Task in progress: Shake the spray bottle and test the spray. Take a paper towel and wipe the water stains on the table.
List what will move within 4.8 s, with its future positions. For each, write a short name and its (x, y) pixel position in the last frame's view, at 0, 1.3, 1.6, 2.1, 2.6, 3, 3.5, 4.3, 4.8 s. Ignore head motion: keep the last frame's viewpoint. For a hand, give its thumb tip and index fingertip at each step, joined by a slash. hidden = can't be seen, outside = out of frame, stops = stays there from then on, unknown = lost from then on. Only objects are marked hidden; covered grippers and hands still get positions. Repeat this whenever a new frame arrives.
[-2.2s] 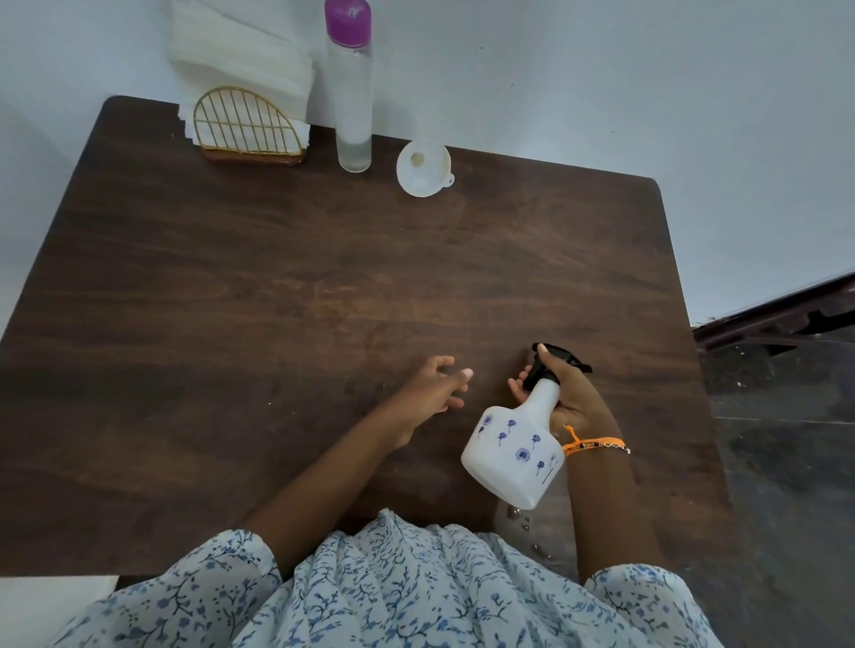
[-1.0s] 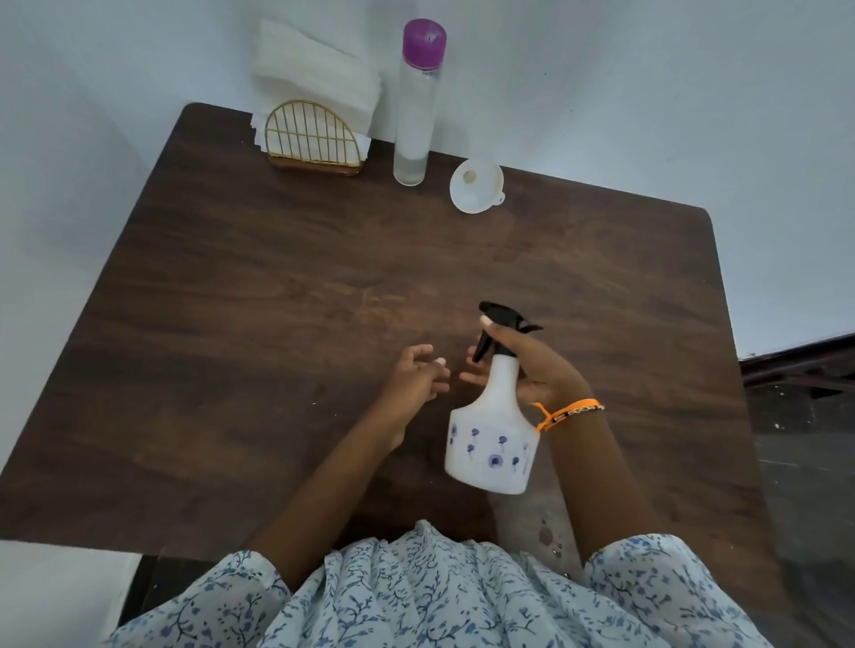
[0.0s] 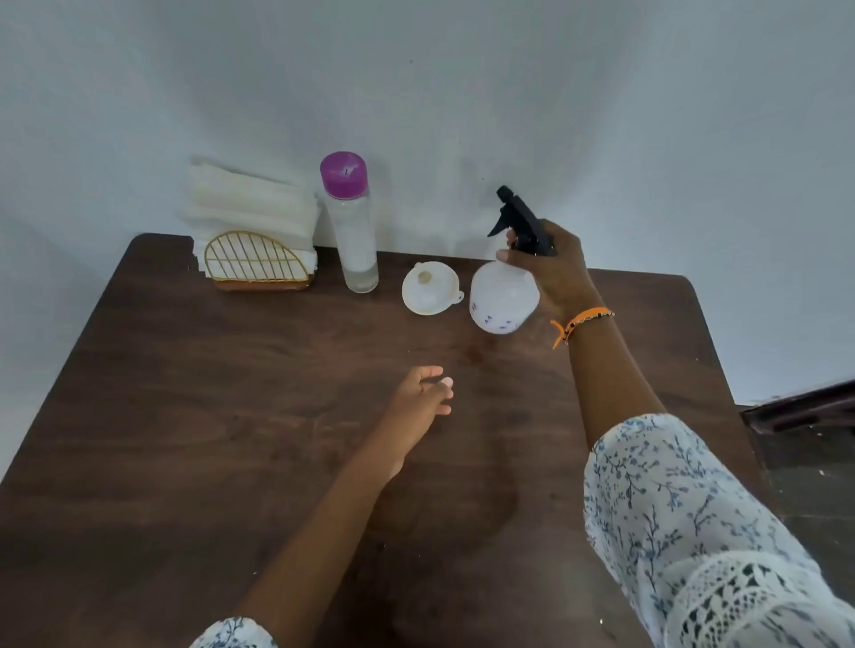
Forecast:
white paper towel: hidden hidden hidden hidden hidden (228, 217) (166, 267) (235, 581) (273, 475)
left hand: (448, 377)/(448, 368) (238, 356)/(251, 345) (221, 330)/(231, 320) (228, 326)/(240, 317) (234, 318)/(243, 309) (225, 315)/(237, 305) (193, 345)/(203, 338) (244, 578)/(244, 586) (197, 601)/(207, 582)
right hand: (498, 259)/(510, 244) (286, 312)/(279, 305) (297, 263)/(279, 225) (282, 227)/(286, 201) (274, 223)/(279, 217) (274, 189)/(263, 183) (225, 227)/(212, 221) (247, 582)/(193, 559) (278, 486)/(264, 469)

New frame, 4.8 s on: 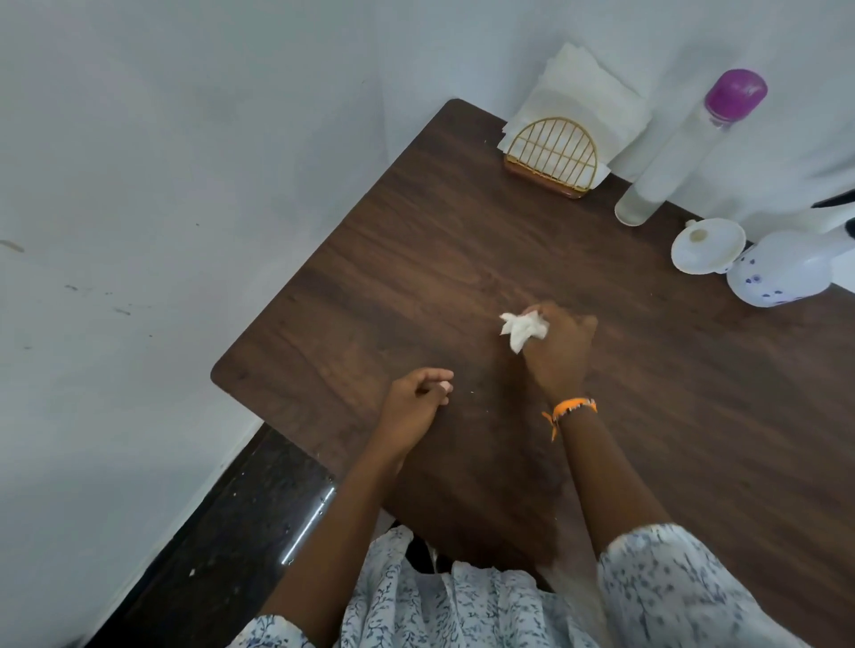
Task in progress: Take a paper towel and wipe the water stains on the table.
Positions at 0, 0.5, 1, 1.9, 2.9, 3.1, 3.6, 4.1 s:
white paper towel: (525, 329) (424, 340) (425, 301) (497, 271) (545, 320) (508, 271) (515, 258) (522, 303)
left hand: (444, 383)/(455, 375) (400, 358)/(409, 348) (399, 354)/(405, 334) (387, 355)/(384, 332) (435, 380)/(396, 319) (434, 380)/(397, 321) (436, 381)/(401, 326) (435, 382)/(401, 327)
right hand: (527, 338)/(518, 321) (424, 363)/(415, 336) (433, 320)/(411, 300) (495, 290)/(483, 264) (554, 339)/(544, 319) (509, 284)/(507, 279) (520, 269)/(509, 256) (536, 317)/(517, 307)

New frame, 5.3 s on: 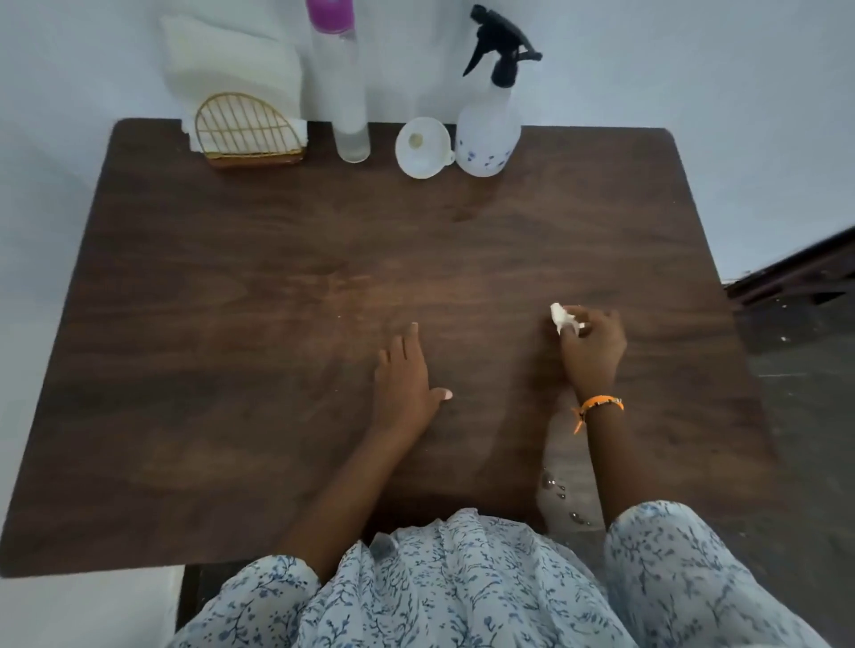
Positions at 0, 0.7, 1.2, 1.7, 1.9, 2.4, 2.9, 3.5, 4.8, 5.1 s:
white paper towel: (565, 319) (547, 301) (555, 321) (523, 341) (565, 284) (559, 324) (542, 347) (393, 372) (527, 364) (632, 339)
left hand: (451, 388)/(412, 319) (449, 388)/(378, 319) (470, 383)/(411, 307) (467, 385)/(412, 308) (469, 386)/(411, 309) (467, 386)/(410, 309) (469, 387)/(412, 312) (394, 415)/(335, 338) (428, 396)/(426, 350) (548, 377)/(563, 345)
right hand: (562, 321)/(560, 311) (555, 311)/(544, 311) (560, 342)/(549, 326) (534, 363)/(519, 352) (567, 306)/(554, 293) (566, 350)/(547, 329) (546, 374)/(533, 348) (402, 397)/(391, 377) (526, 373)/(517, 362) (621, 362)/(633, 330)

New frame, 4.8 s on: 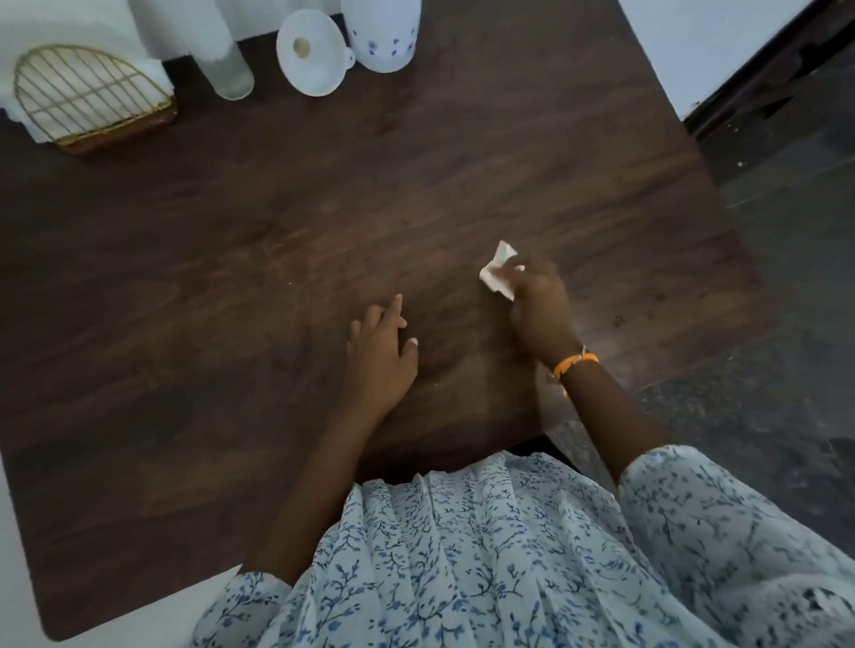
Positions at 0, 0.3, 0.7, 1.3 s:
white paper towel: (501, 270) (601, 207) (758, 157) (726, 174)
left hand: (411, 335)/(394, 289) (526, 276)/(532, 237) (726, 176)/(748, 143) (707, 165)/(707, 161)
right hand: (503, 279)/(490, 270) (595, 236)/(600, 198) (758, 180)/(748, 155) (724, 173)/(730, 171)

